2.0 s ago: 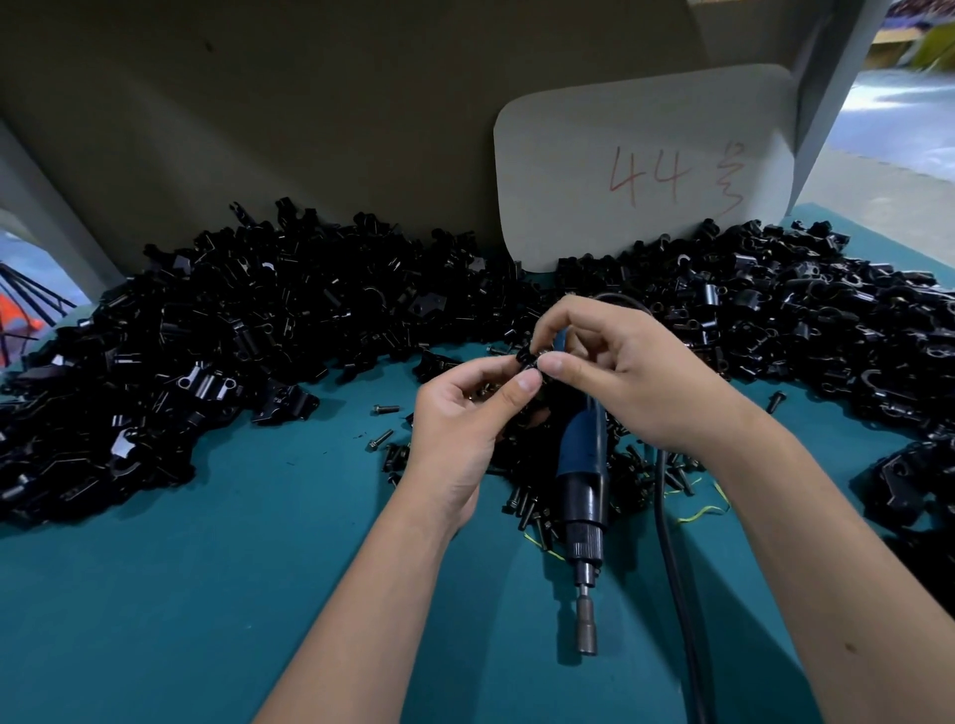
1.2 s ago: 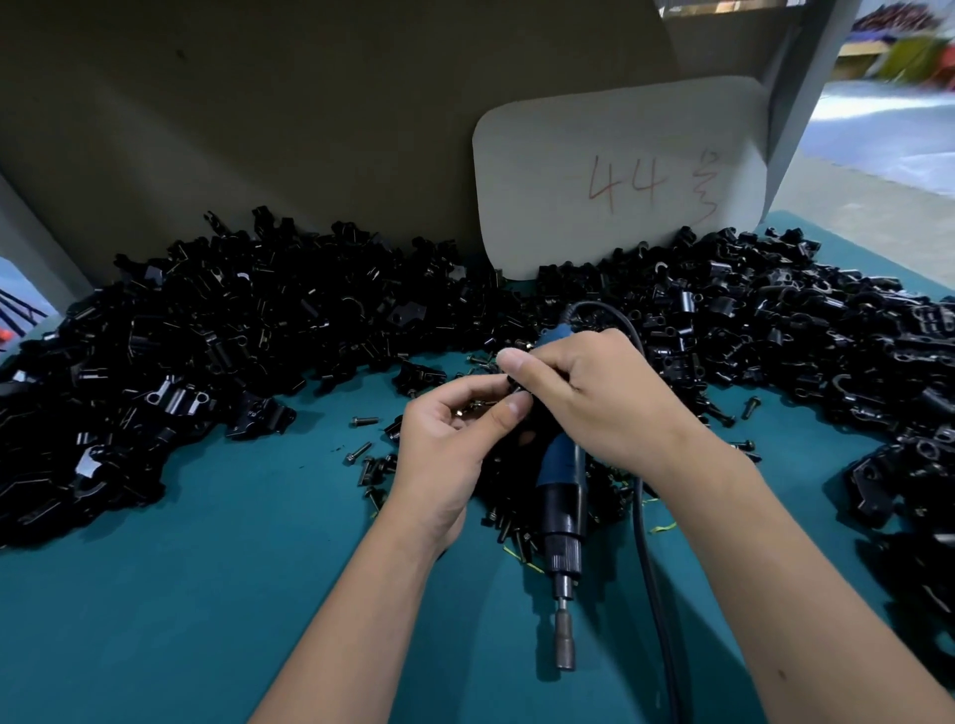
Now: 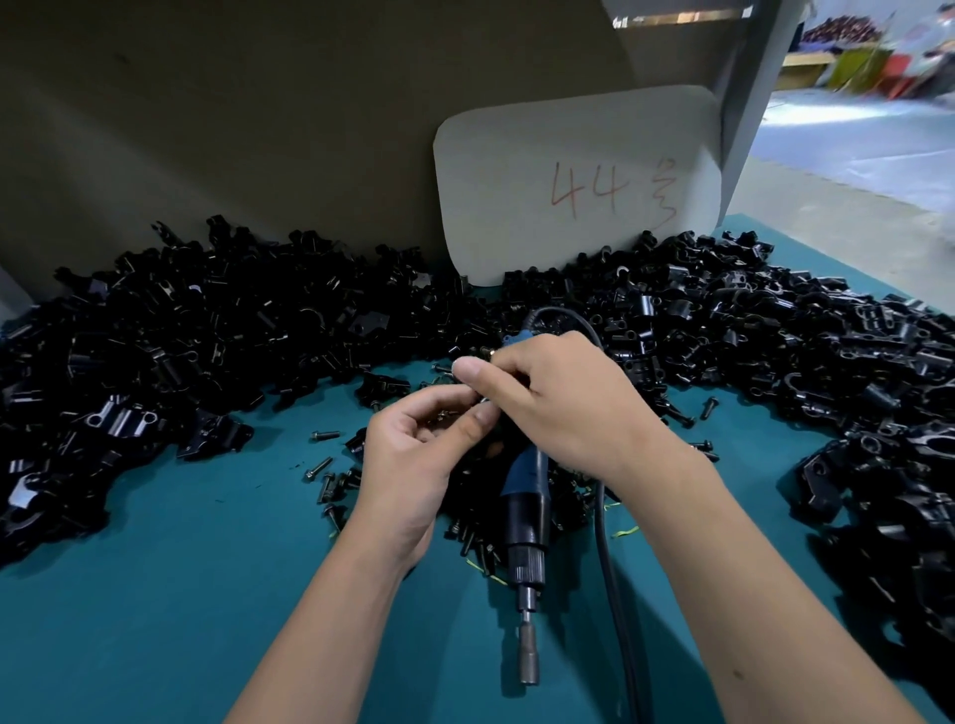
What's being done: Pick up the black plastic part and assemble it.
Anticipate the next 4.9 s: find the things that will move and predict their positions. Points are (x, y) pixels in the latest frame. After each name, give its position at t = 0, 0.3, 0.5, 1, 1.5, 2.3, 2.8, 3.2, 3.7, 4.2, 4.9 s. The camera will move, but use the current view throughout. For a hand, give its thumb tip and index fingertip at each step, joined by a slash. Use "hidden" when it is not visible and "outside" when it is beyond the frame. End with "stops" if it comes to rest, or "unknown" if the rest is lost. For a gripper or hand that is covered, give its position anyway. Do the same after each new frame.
black plastic clamp assembly: (480, 406) (475, 401) (480, 401) (457, 397) (446, 397) (441, 399) (439, 399) (434, 397) (434, 402) (432, 401) (426, 411)
left hand: (491, 408)/(491, 392) (485, 406)/(485, 386) (497, 409)/(488, 389) (447, 385)/(450, 384) (475, 396)/(455, 377) (460, 403)/(455, 373) (455, 405)/(452, 376) (448, 406)/(440, 380) (455, 401)/(452, 375) (456, 401)/(450, 370) (423, 367)/(440, 375)
right hand: (459, 354)/(508, 406) (460, 351)/(513, 405) (461, 351)/(536, 402) (556, 374)/(515, 374) (471, 373)/(493, 368) (441, 360)/(443, 370) (439, 361)/(459, 370) (450, 349)/(440, 361) (437, 352)/(458, 370) (430, 360)/(453, 378) (426, 353)/(459, 386)

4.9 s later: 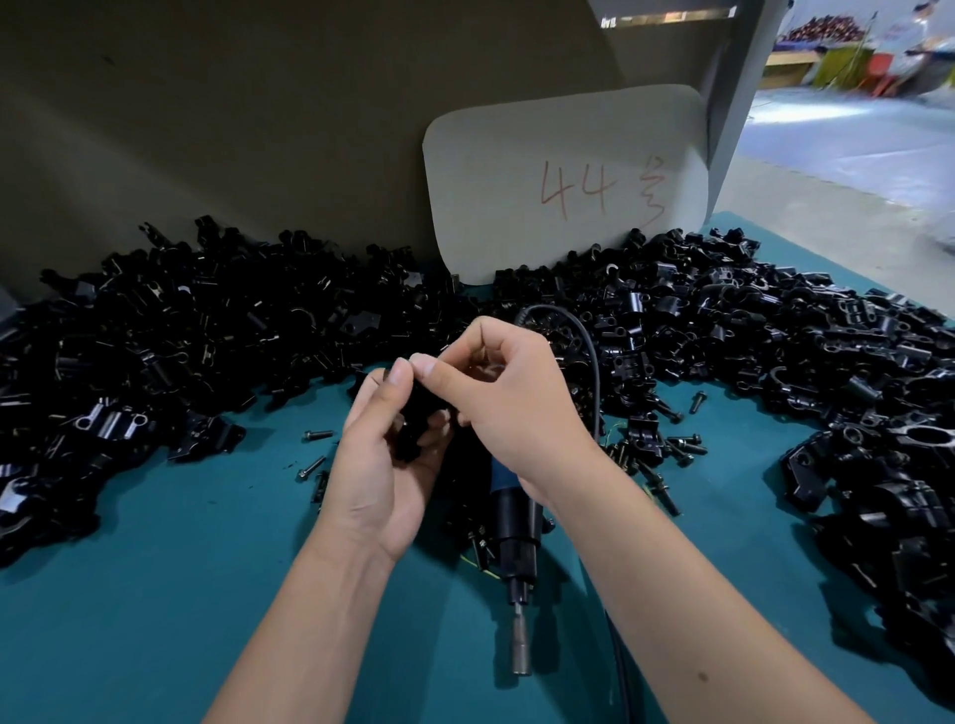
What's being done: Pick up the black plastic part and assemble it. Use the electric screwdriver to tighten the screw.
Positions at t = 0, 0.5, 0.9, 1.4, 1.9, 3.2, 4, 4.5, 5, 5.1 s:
blue electric screwdriver: (513, 493) (514, 478) (522, 378) (527, 383) (638, 323) (656, 316) (645, 318) (642, 323) stops
black plastic clamp assembly: (418, 409) (399, 416) (416, 423) (398, 420) (408, 419) (429, 423) (422, 426) (422, 429) (413, 428) (413, 428)
left hand: (414, 365)/(431, 374) (394, 380)/(404, 407) (414, 388)/(418, 406) (391, 390)/(389, 414) (432, 407)/(421, 429) (448, 421)/(449, 431) (445, 420)/(443, 434) (442, 424)/(441, 440) (433, 421)/(429, 434) (433, 423)/(429, 434)
right hand: (417, 351)/(450, 384) (468, 417)/(540, 368) (525, 291)/(520, 336) (499, 311)/(509, 320) (620, 247)/(649, 272) (637, 261)/(665, 274) (624, 267)/(652, 271) (620, 272)/(645, 276) (615, 274)/(641, 278) (617, 276)/(639, 285)

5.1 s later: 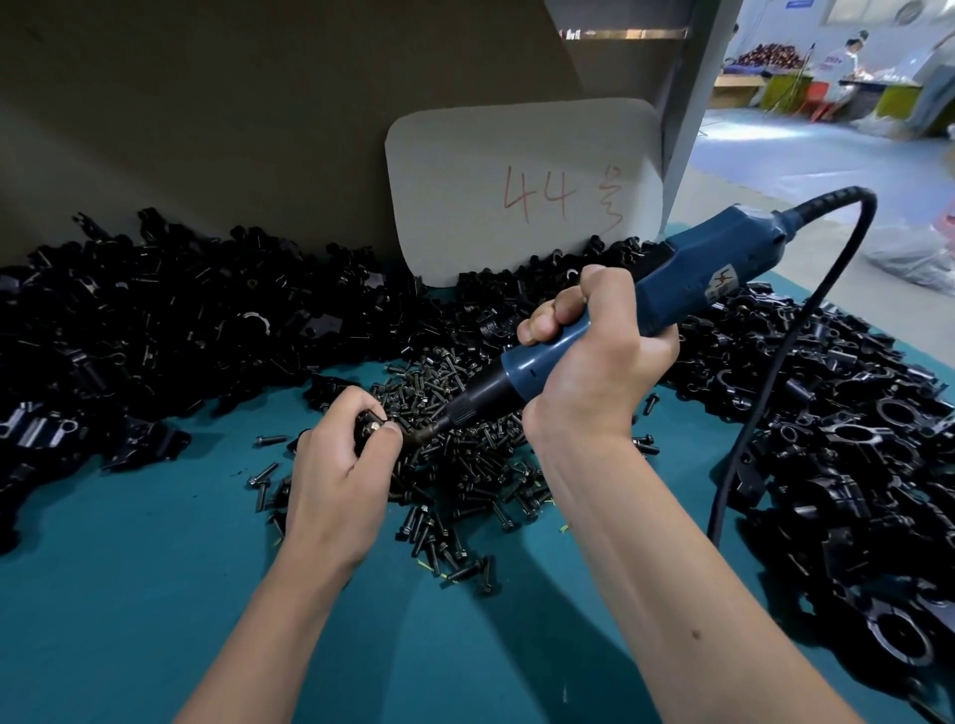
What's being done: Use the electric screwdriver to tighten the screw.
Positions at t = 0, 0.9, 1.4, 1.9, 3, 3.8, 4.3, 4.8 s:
blue electric screwdriver: (592, 330) (600, 333) (599, 303) (632, 292) (602, 343) (599, 349) stops
black plastic clamp assembly: (370, 431) (383, 435) (382, 434) (359, 424) (401, 437) stops
left hand: (391, 426)/(387, 437) (405, 428)/(399, 453) (395, 425)/(390, 455) (382, 402)/(374, 431) (433, 443)/(405, 441) (447, 441)/(412, 451) (439, 442)/(407, 451) (437, 447)/(408, 456)
right hand: (572, 280)/(593, 289) (584, 286)/(611, 295) (564, 239)/(581, 269) (609, 212)/(634, 228) (600, 280)/(617, 301) (593, 289)/(610, 307) stops

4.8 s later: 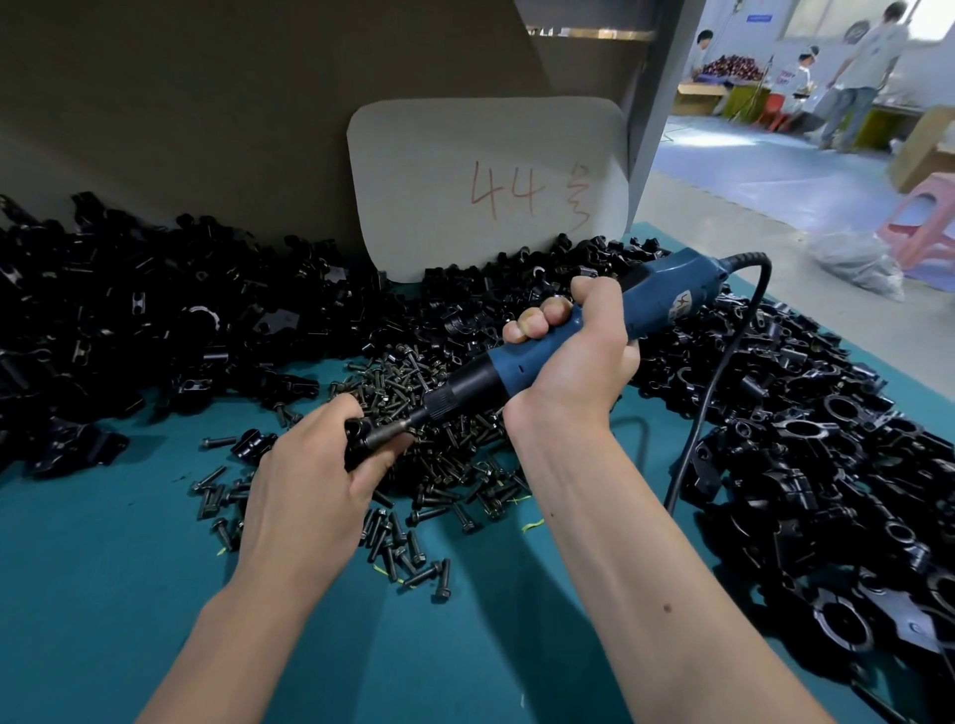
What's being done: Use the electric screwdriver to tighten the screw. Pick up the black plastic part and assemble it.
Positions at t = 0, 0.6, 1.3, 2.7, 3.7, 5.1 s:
blue electric screwdriver: (555, 346) (553, 347) (575, 320) (424, 410) (424, 437) (424, 437)
black plastic clamp assembly: (357, 443) (361, 442) (373, 451) (344, 415) (759, 441) hidden
left hand: (396, 448)/(365, 457) (403, 441)/(366, 455) (426, 440)/(388, 475) (318, 359)/(337, 391) (781, 438)/(768, 421) (391, 377)/(410, 373)
right hand: (553, 289)/(573, 301) (558, 289)/(577, 303) (602, 228)/(600, 265) (420, 351)/(481, 351) (756, 414)/(742, 402) (432, 336)/(407, 343)

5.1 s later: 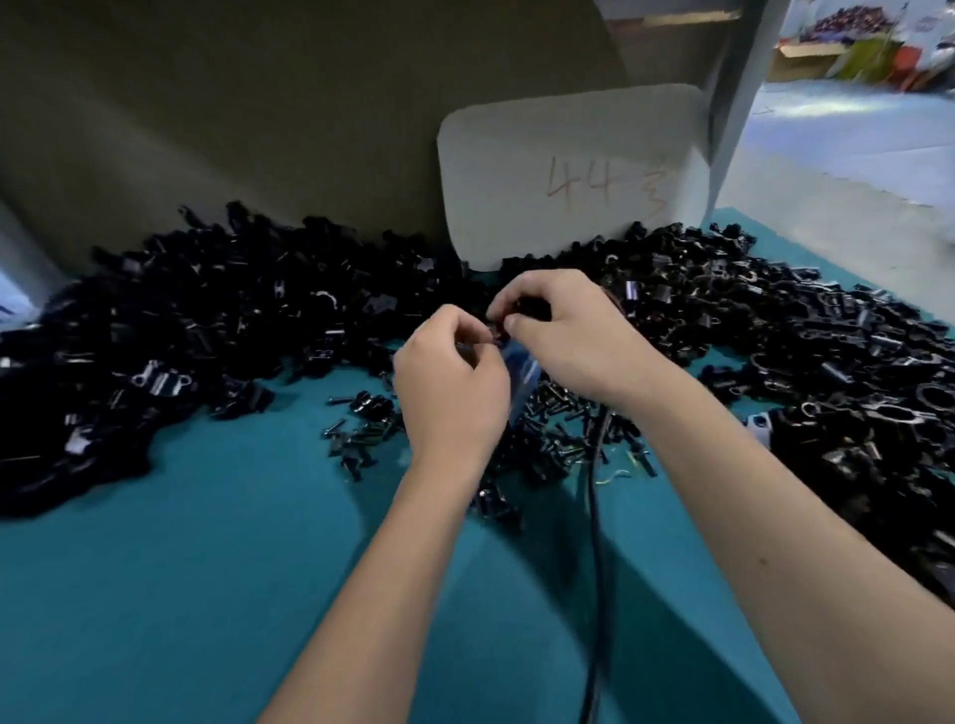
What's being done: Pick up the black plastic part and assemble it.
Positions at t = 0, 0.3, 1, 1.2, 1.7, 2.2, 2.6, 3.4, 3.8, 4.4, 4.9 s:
black plastic clamp body: hidden (379, 404) (387, 385) (382, 384) (418, 362) (404, 357) (432, 355) (447, 358) (440, 359) (437, 363) (414, 363)
small black clamp cap: (525, 311) (404, 346) (439, 340) (444, 334) (483, 317) (469, 309) (462, 322) (486, 322) (443, 324) (436, 330) (422, 339)
left hand: (475, 349)/(491, 346) (392, 396)/(365, 381) (393, 380)/(386, 356) (399, 386)/(378, 358) (442, 373)/(419, 342) (388, 328)/(420, 321) (438, 366)/(443, 330) (429, 365)/(441, 333) (449, 357)/(453, 341) (434, 353)/(435, 331) (421, 348)/(418, 341)
right hand: (510, 315)/(488, 321) (382, 352)/(389, 351) (429, 357)/(420, 315) (437, 354)/(433, 312) (478, 332)/(467, 269) (464, 340)/(459, 280) (445, 332)/(453, 306) (481, 295)/(505, 317) (440, 333)/(443, 308) (451, 337)/(445, 319) (492, 416)/(500, 428)

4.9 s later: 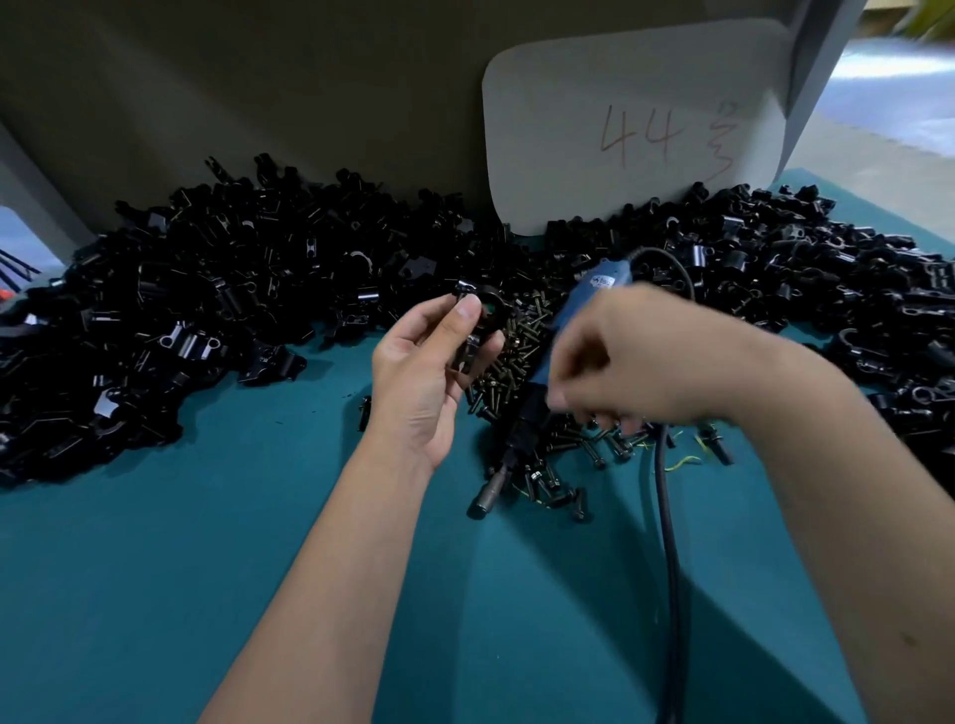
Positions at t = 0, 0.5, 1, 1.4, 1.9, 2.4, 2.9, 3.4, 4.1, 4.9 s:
black plastic clamp body: (469, 328) (463, 333) (465, 333) (510, 328) (507, 334) (484, 338) (499, 334) (491, 328) (490, 320) (492, 330)
small black clamp cap: (477, 302) (473, 306) (474, 307) (515, 307) (511, 315) (488, 314) (502, 314) (488, 309) (490, 301) (489, 311)
dark metal screw: hidden hidden hidden (535, 286) (517, 305) (474, 296) (493, 299) (477, 293) (473, 283) (482, 290)
dark metal screw: hidden hidden hidden hidden hidden (544, 303) (519, 306) (509, 302) (506, 286) (508, 301)
left hand: (477, 311)/(472, 305) (462, 310)/(467, 311) (462, 309)/(461, 317) (514, 333)/(504, 318) (514, 336)/(504, 323) (478, 317)/(478, 316) (503, 336)/(497, 322) (512, 340)/(492, 307) (508, 328)/(486, 298) (517, 341)/(501, 309)
right hand: (554, 391)/(564, 404) (539, 460)/(546, 463) (570, 413)/(559, 414) (539, 288)/(537, 283) (528, 313)/(531, 307) (544, 300)/(545, 278) (527, 315)/(525, 302) (499, 292)/(527, 319) (508, 264)/(499, 290) (503, 297)/(523, 315)

